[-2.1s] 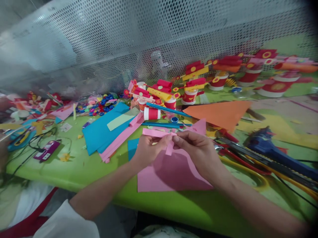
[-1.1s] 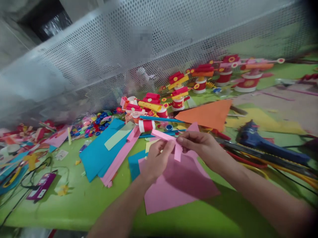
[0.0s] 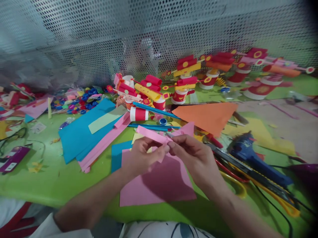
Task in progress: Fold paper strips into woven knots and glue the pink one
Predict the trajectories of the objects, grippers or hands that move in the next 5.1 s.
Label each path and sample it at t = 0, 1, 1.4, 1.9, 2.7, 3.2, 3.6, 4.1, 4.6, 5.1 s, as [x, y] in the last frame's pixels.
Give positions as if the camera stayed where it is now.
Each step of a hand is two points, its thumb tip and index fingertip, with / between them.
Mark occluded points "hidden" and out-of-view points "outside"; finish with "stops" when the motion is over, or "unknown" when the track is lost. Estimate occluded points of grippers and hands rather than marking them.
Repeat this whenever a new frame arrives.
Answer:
folded pink paper strip: [161, 139] [159, 135] [164, 139] [166, 146] [164, 153] [162, 152] [161, 154] [161, 151] [164, 148] [162, 146]
left hand: [169, 146]/[171, 145] [166, 142]/[163, 139] [162, 141]/[161, 141] [165, 143]/[162, 140] [164, 146]/[159, 141] [164, 143]/[160, 145] [161, 144]/[159, 146] [164, 144]/[161, 148] [161, 142]/[167, 144] [163, 143]/[165, 141]
right hand: [169, 142]/[169, 145] [166, 140]/[166, 143] [169, 138]/[173, 148] [169, 140]/[169, 149] [162, 147]/[164, 152] [160, 145]/[163, 151] [160, 145]/[162, 154] [162, 146]/[162, 156] [165, 143]/[170, 158] [164, 145]/[164, 152]

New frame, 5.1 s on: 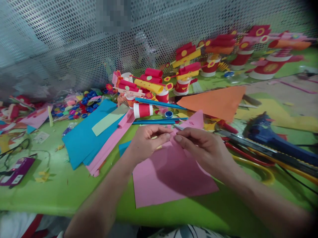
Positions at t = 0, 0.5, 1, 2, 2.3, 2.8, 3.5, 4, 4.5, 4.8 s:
folded pink paper strip: [174, 139] [174, 141] [173, 142] [172, 144] [173, 144] [173, 144] [177, 136] [182, 136] stops
left hand: [174, 135]/[176, 133] [174, 137]/[174, 137] [175, 139]/[177, 140] [174, 137]/[173, 141] [174, 138]/[174, 144] [172, 139]/[176, 139] [180, 135]/[178, 129] stops
right hand: [176, 137]/[177, 145] [174, 136]/[178, 147] [175, 135]/[187, 151] [170, 139]/[174, 147] [172, 138]/[180, 152] [171, 138]/[178, 150] [180, 129]/[186, 143] [180, 131]/[183, 139] [183, 134]/[183, 137] [182, 134]/[181, 137]

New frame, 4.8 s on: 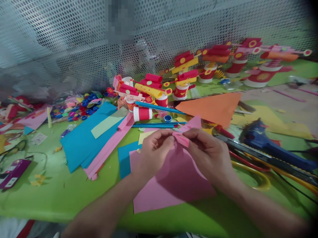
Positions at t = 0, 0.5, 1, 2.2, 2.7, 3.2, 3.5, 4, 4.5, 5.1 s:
folded pink paper strip: [179, 139] [174, 139] [173, 136] [174, 138] [170, 139] [171, 142] [172, 142] [170, 142] [173, 144] [175, 134]
left hand: [174, 136]/[177, 134] [168, 136]/[172, 136] [169, 138]/[172, 137] [173, 137]/[174, 137] [170, 135]/[170, 136] [175, 139]/[173, 146] [175, 142]/[175, 144] [174, 141]/[174, 143] [173, 143]/[175, 133] [177, 135]/[177, 134]
right hand: [180, 137]/[180, 140] [175, 140]/[175, 143] [172, 143]/[169, 136] [173, 139]/[172, 139] [172, 142]/[171, 138] [171, 144]/[169, 139] [172, 144]/[171, 138] [170, 145]/[167, 138] [172, 142]/[174, 146] [182, 131]/[182, 135]

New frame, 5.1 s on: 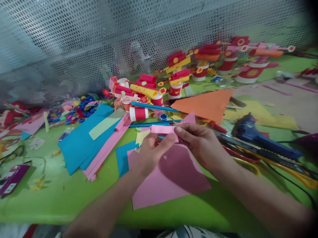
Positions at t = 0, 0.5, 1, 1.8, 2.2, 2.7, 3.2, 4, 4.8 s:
folded pink paper strip: [169, 131] [163, 134] [162, 133] [164, 134] [163, 132] [168, 134] [175, 138] [170, 137] [170, 134]
left hand: [170, 132]/[171, 131] [172, 133]/[172, 130] [172, 134]/[171, 133] [173, 138]/[171, 139] [170, 133]/[168, 134] [166, 132]/[169, 133] [169, 132]/[169, 133] [163, 130]/[162, 132] [172, 136]/[170, 134]
right hand: [175, 128]/[176, 132] [171, 133]/[170, 133] [170, 136]/[170, 134] [169, 134]/[171, 138] [167, 136]/[169, 137] [171, 134]/[176, 140] [172, 138]/[176, 141] [175, 128]/[169, 129] [170, 135]/[169, 136]

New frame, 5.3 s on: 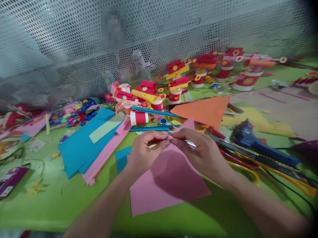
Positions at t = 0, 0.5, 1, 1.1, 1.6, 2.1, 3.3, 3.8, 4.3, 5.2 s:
folded pink paper strip: [170, 137] [168, 139] [173, 133] [175, 133] [173, 142] [169, 135] [164, 136] [160, 136] [159, 134] [166, 134]
left hand: [172, 141]/[170, 139] [171, 144]/[170, 144] [167, 135]/[166, 135] [169, 136]/[168, 135] [170, 142]/[172, 138] [171, 140]/[169, 137] [167, 136]/[164, 137] [166, 136]/[164, 137] [165, 134]/[164, 136] [172, 139]/[170, 137]
right hand: [172, 138]/[171, 141] [170, 142]/[168, 144] [169, 140]/[173, 141] [170, 139]/[175, 141] [176, 140]/[171, 137] [174, 139]/[175, 137] [169, 142]/[170, 138] [170, 141]/[163, 137] [171, 141]/[162, 137] [170, 138]/[170, 136]

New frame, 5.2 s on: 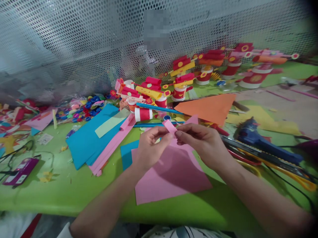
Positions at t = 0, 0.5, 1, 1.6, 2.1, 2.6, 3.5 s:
folded pink paper strip: [171, 130] [170, 128] [174, 130] [176, 128] [177, 128] [173, 128] [172, 137]

